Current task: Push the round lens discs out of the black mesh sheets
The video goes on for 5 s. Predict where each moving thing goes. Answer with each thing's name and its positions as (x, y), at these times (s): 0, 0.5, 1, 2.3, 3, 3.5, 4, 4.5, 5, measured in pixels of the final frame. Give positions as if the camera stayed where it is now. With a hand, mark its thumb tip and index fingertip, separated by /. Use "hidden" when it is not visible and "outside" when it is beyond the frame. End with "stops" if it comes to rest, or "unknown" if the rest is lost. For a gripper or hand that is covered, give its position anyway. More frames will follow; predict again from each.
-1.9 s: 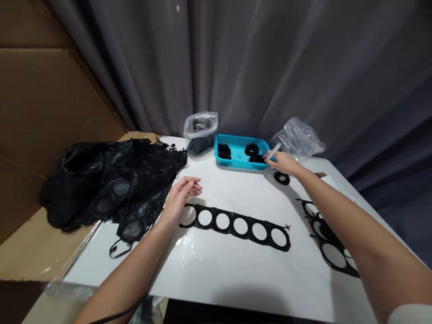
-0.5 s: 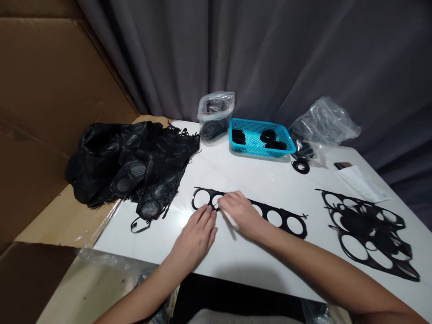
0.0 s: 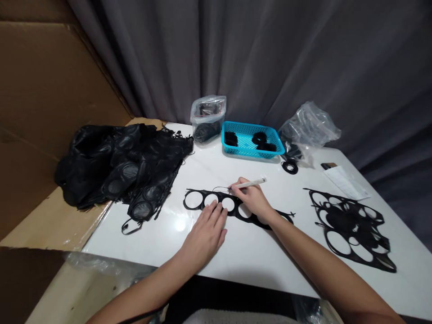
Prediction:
white pen-shaped craft knife: (249, 184) (252, 194) (245, 208) (268, 203) (265, 212) (267, 199) (295, 190) (279, 213) (270, 230)
black strip with six round holes: (236, 206) (238, 206) (237, 207) (237, 204) (235, 204) (235, 204) (230, 201) (228, 203) (228, 203)
bunch of thin black rings: (222, 191) (230, 193) hidden (249, 202) (247, 206) (254, 191) (293, 192) (262, 207) (257, 207)
left hand: (225, 229)/(227, 211) (223, 233)/(226, 215) (224, 233)/(225, 215) (240, 234)/(244, 213) (241, 233)/(243, 216) (240, 232)/(243, 218) (229, 213)/(229, 210) (250, 237)/(252, 220) (251, 237)/(252, 220)
right hand: (232, 188)/(232, 193) (236, 198)/(234, 201) (231, 211)/(232, 215) (255, 208)/(255, 212) (249, 213)/(250, 217) (260, 193)/(258, 196) (298, 189)/(300, 191) (261, 215)/(265, 221) (264, 214)/(258, 211)

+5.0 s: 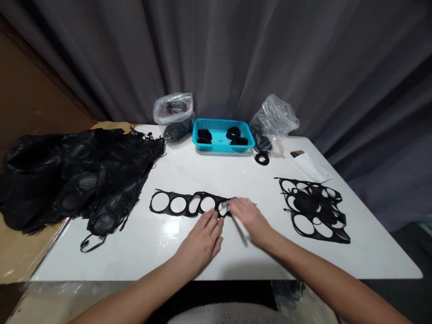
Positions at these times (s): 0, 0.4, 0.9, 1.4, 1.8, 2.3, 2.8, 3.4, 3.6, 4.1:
white pen-shaped craft knife: (239, 227) (284, 178) (269, 214) (259, 228) (297, 178) (258, 171) (240, 159) (205, 131) (229, 142) (293, 194)
bunch of thin black rings: (225, 206) (256, 179) (243, 211) (243, 212) (273, 176) (231, 188) (220, 180) (199, 138) (204, 135) (204, 135)
left hand: (222, 236)/(224, 219) (224, 234)/(229, 220) (238, 241)/(241, 222) (238, 240)/(242, 222) (236, 240)/(242, 225) (237, 196)/(227, 168) (210, 184)/(206, 171) (245, 242)/(245, 237) (248, 235)/(247, 232) (259, 229)/(265, 228)
right hand: (233, 212)/(228, 209) (263, 178)/(271, 183) (250, 217)/(250, 221) (247, 225)/(243, 225) (275, 177)/(276, 180) (236, 184)/(245, 185) (223, 171)/(230, 172) (198, 140)/(199, 143) (216, 151)/(218, 155) (270, 193)/(269, 197)

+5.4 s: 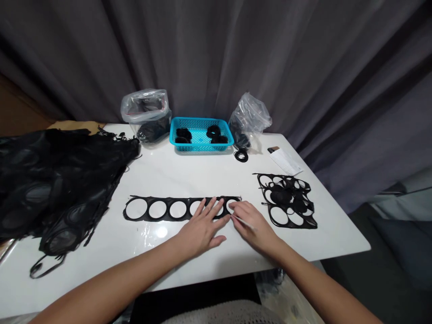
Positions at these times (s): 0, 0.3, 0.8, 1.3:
white pen-shaped craft knife: (243, 222) (273, 180) (232, 208) (231, 212)
left hand: (222, 237)/(230, 216) (224, 239)/(229, 218) (207, 243)/(213, 220) (205, 241)/(213, 220)
right hand: (233, 218)/(229, 217) (262, 179)/(260, 180) (218, 214)/(217, 217) (218, 215)/(221, 221)

